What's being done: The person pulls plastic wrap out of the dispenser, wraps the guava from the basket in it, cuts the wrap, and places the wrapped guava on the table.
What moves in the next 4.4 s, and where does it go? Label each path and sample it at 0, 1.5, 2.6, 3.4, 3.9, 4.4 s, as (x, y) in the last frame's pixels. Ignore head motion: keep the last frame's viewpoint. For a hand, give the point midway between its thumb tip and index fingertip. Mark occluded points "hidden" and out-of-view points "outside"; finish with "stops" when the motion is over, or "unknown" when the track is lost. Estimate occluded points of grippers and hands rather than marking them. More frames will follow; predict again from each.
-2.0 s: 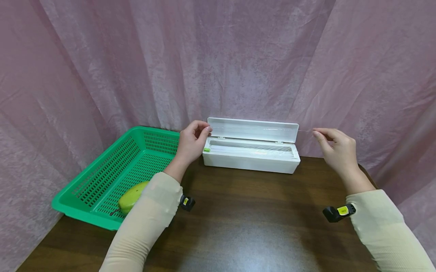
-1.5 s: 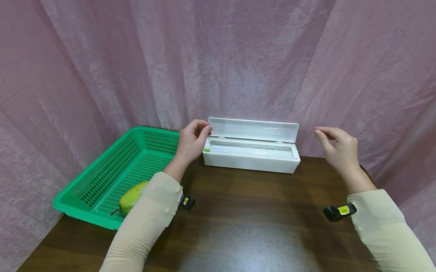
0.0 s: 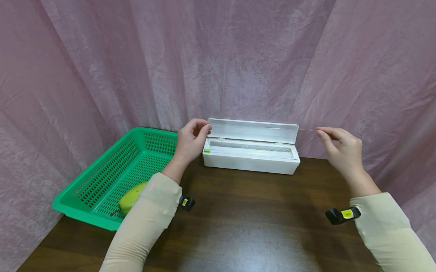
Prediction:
right hand: (316, 131) (319, 130) (320, 130) (321, 128) stops

